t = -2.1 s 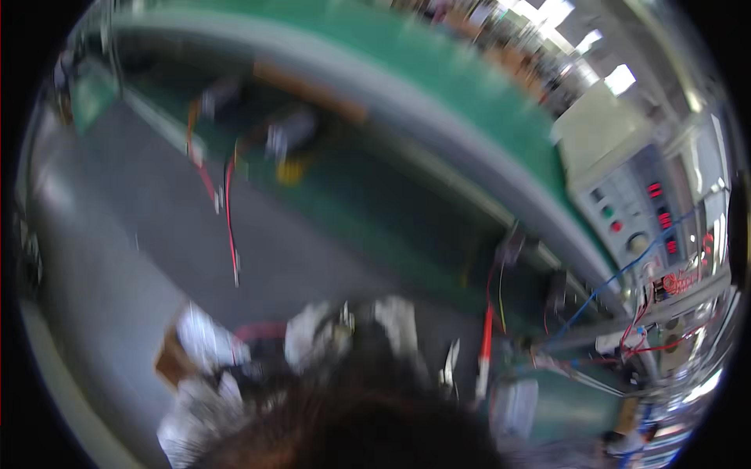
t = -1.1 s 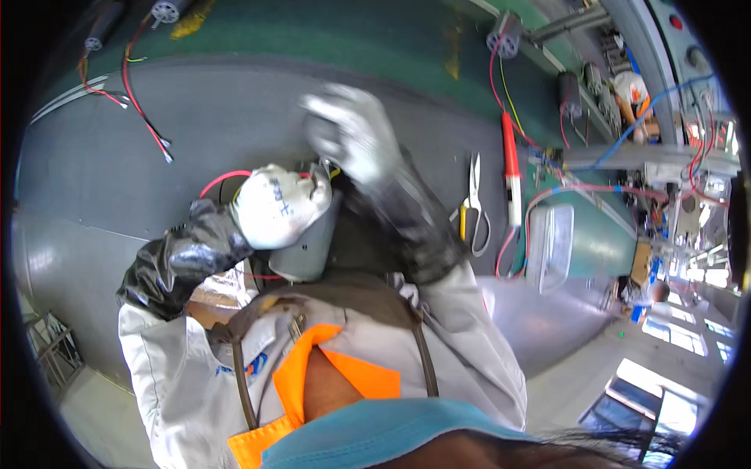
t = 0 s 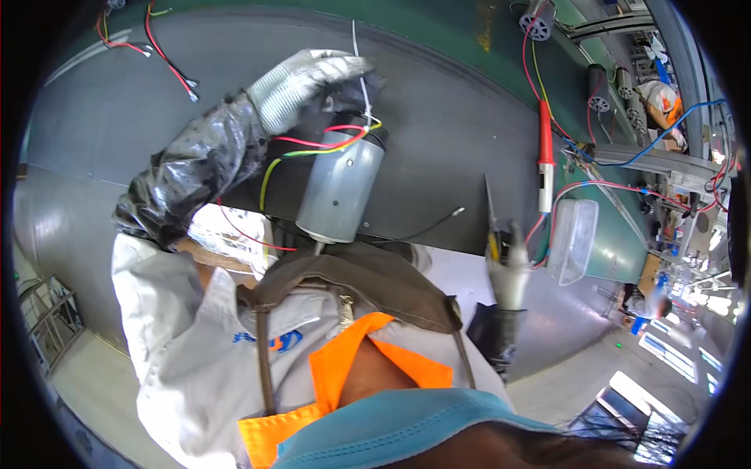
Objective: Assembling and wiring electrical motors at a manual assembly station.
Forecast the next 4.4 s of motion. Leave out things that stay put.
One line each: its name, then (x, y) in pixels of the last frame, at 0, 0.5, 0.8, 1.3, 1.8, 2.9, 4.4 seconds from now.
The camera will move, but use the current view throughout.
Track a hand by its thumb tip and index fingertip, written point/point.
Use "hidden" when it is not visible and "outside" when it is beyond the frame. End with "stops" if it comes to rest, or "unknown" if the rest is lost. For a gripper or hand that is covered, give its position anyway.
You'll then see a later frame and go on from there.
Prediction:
grey cylindrical motor with wires: (341, 184) (341, 184) (341, 184) (341, 184) outside hidden hidden
scissors with yellow handle: (493, 229) (413, 161) (405, 160) (493, 149) stops
blue test lead with clip: (581, 154) (581, 154) (581, 154) (581, 154) (581, 154) (447, 172) (428, 149)
left hand: (344, 63)/(366, 75) (363, 45)/(378, 58) (366, 49)/(376, 58) (308, 192)/(292, 127) outside (420, 112)/(419, 122) (395, 117)/(409, 117)
right hand: (492, 250)/(509, 220) (405, 186)/(415, 133) (401, 193)/(423, 146) (390, 192)/(394, 180) (446, 83)/(442, 64) (439, 186)/(449, 139) (447, 167)/(462, 122)

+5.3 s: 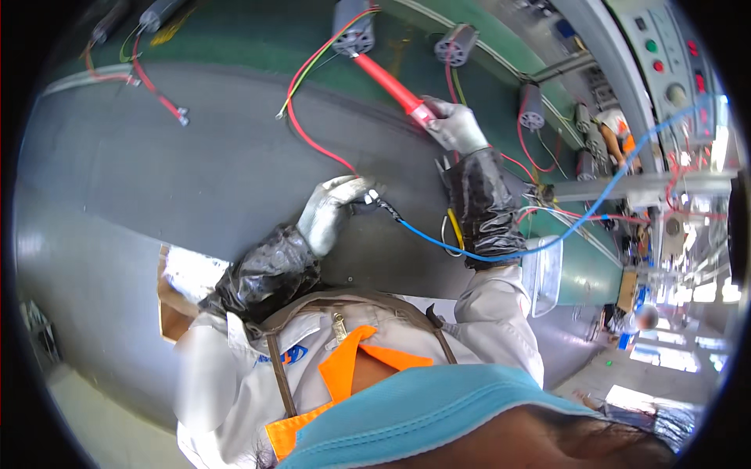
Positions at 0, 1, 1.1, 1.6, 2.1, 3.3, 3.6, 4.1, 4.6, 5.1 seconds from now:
grey cylindrical motor with wires: (455, 45) (455, 45) (455, 45) (447, 38) (386, 156) (346, 209) (325, 200) (324, 202) (351, 224) (359, 224)
red and white test probe: (405, 100) (518, 190) (512, 194) stops
blue test lead with clip: (385, 206) (532, 228) (532, 228) (532, 228) (532, 228) hidden hidden hidden hidden hidden
left hand: (355, 184)/(373, 187) (192, 145)/(175, 136) (181, 152)/(155, 136) (347, 158)/(353, 128) (346, 153)/(348, 118) (340, 157)/(305, 182) (315, 147)/(301, 152) (311, 152)/(309, 146) (333, 180)/(326, 179) (350, 177)/(329, 179)
right hand: (426, 121)/(421, 100) (469, 184)/(474, 168) (452, 181)/(463, 161) (427, 48)/(454, 44) (399, 206)/(403, 163) (217, 321)/(200, 307) (382, 255)/(372, 230) (510, 245)/(516, 242) (525, 219)/(525, 217) (554, 215)/(556, 210)

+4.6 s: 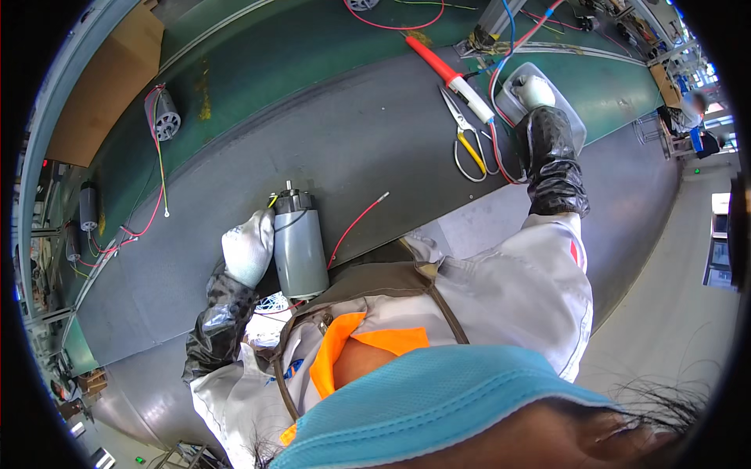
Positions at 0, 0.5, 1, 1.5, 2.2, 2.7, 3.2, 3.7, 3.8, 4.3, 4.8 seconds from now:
grey cylindrical motor with wires: (299, 246) (305, 240) (309, 244) (304, 265) (304, 263) (299, 263) (315, 257) (317, 257) (317, 254) (320, 258) (321, 251)
white cable tie: hidden (535, 79) (443, 174) (298, 224) (293, 243) (290, 237) (311, 198) (318, 189) (324, 189) (321, 191) (336, 179)
left hand: (268, 216)/(267, 217) (278, 204)/(268, 215) (279, 206)/(270, 227) (279, 221)/(268, 246) (272, 222)/(290, 236) (278, 214)/(285, 243) (295, 210)/(295, 204) (308, 200)/(306, 191) (308, 202)/(306, 195) (312, 199)/(309, 188) (305, 214)/(295, 194)
right hand: (515, 86)/(515, 83) (536, 65)/(535, 58) (459, 116)/(447, 103) (313, 212)/(305, 208) (326, 259)/(306, 262) (324, 256)/(302, 258) (315, 192)/(296, 169) (320, 192)/(303, 175) (326, 185)/(309, 161) (320, 192)/(304, 181) (346, 161)/(343, 162)

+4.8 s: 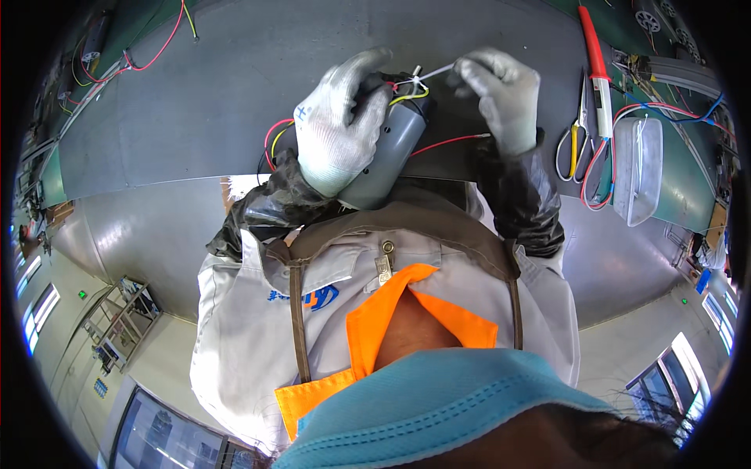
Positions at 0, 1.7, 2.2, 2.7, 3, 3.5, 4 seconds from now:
grey cylindrical motor with wires: (387, 150) (377, 148) (377, 148) (377, 148) (371, 78) outside outside
scissors with yellow handle: (581, 122) (549, 153) (456, 121) (516, 102) stops
white cable tie: (434, 74) (413, 62) (418, 52) hidden hidden hidden hidden
left hand: (382, 93)/(385, 60) (385, 47)/(415, 34) (388, 14)/(415, 25) (285, 160)/(274, 92) (381, 81)/(375, 29) (235, 63)/(256, 50) (312, 165)/(326, 159)
right hand: (460, 62)/(452, 61) (548, 186)/(566, 155) (461, 158)/(476, 94) (475, 131)/(477, 111) (417, 49)/(416, 51) (588, 101)/(586, 89) (461, 130)/(450, 122)

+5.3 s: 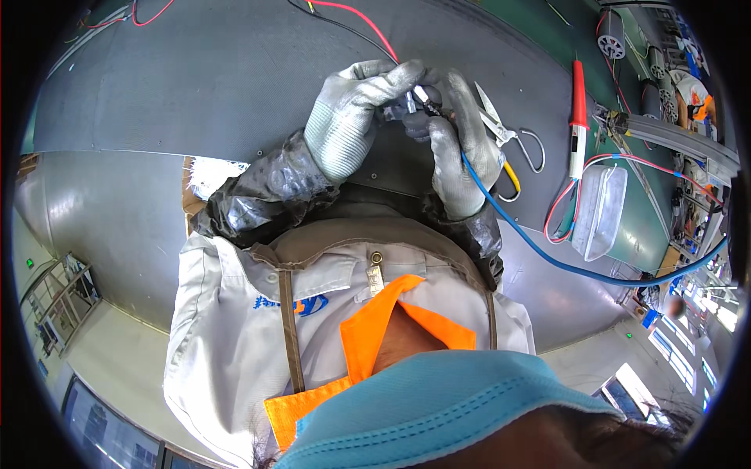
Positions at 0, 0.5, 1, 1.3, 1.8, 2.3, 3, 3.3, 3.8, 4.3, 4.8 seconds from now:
grey cylindrical motor with wires: (610, 35) (610, 35) (610, 35) (610, 35) (610, 35) outside outside outside (374, 52) (362, 76) (334, 71)
red and white test probe: (578, 120) (577, 94) outside outside (587, 110) (577, 116) stops
blue test lead with clip: (433, 109) (405, 83) (416, 87) (426, 90) (416, 92) (525, 9) (525, 9) (525, 9) hidden hidden hidden
left hand: (398, 62)/(415, 79) (373, 55)/(395, 53) (366, 58)/(390, 55) (376, 64)/(395, 56) (372, 53)/(398, 56) (144, 64)/(119, 61) (346, 57)/(349, 24) (347, 45)/(350, 19) (336, 34)/(341, 39) (298, 50)/(318, 72) (314, 15)/(282, 60)
right hand: (430, 123)/(443, 77) (532, 121)/(559, 95) (504, 26)/outside outside (535, 136)/(554, 101) (519, 84)/(545, 51) outside outside (397, 132)/(404, 59) (408, 51)/(398, 3) (237, 268)/(232, 247)

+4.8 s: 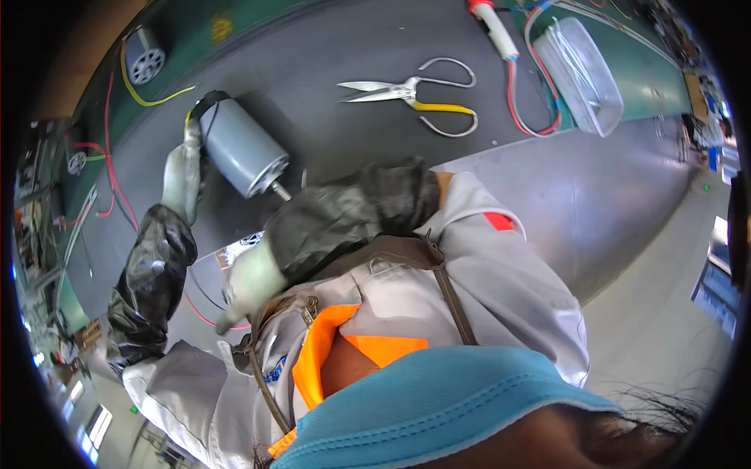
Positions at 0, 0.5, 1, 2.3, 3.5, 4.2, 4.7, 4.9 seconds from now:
grey cylindrical motor with wires: (239, 144) (249, 154) (271, 161) (268, 160) (274, 153) (288, 167) stops
scissors with yellow handle: (407, 91) (407, 91) (407, 91) (407, 91) (407, 91) (407, 91) (423, 116) (438, 113)
white cable tie: hidden (561, 44) (495, 54) (264, 92) (270, 68) (267, 91) (288, 68) (276, 79)
left hand: (192, 124)/(203, 164) (209, 124)/(211, 138) (232, 145)/(233, 165) (255, 118)/(258, 113) (270, 116)/(262, 106) (279, 141)/(272, 113) (282, 68)/(291, 71) (254, 70)/(270, 61)
right hand: (244, 325)/(245, 311) (567, 28)/(570, 20) (530, 16)/(515, 3) (265, 84)/(257, 63) (273, 33)/(266, 46) (236, 52)/(235, 58) (460, 152)/(452, 109) (471, 149)/(462, 100)

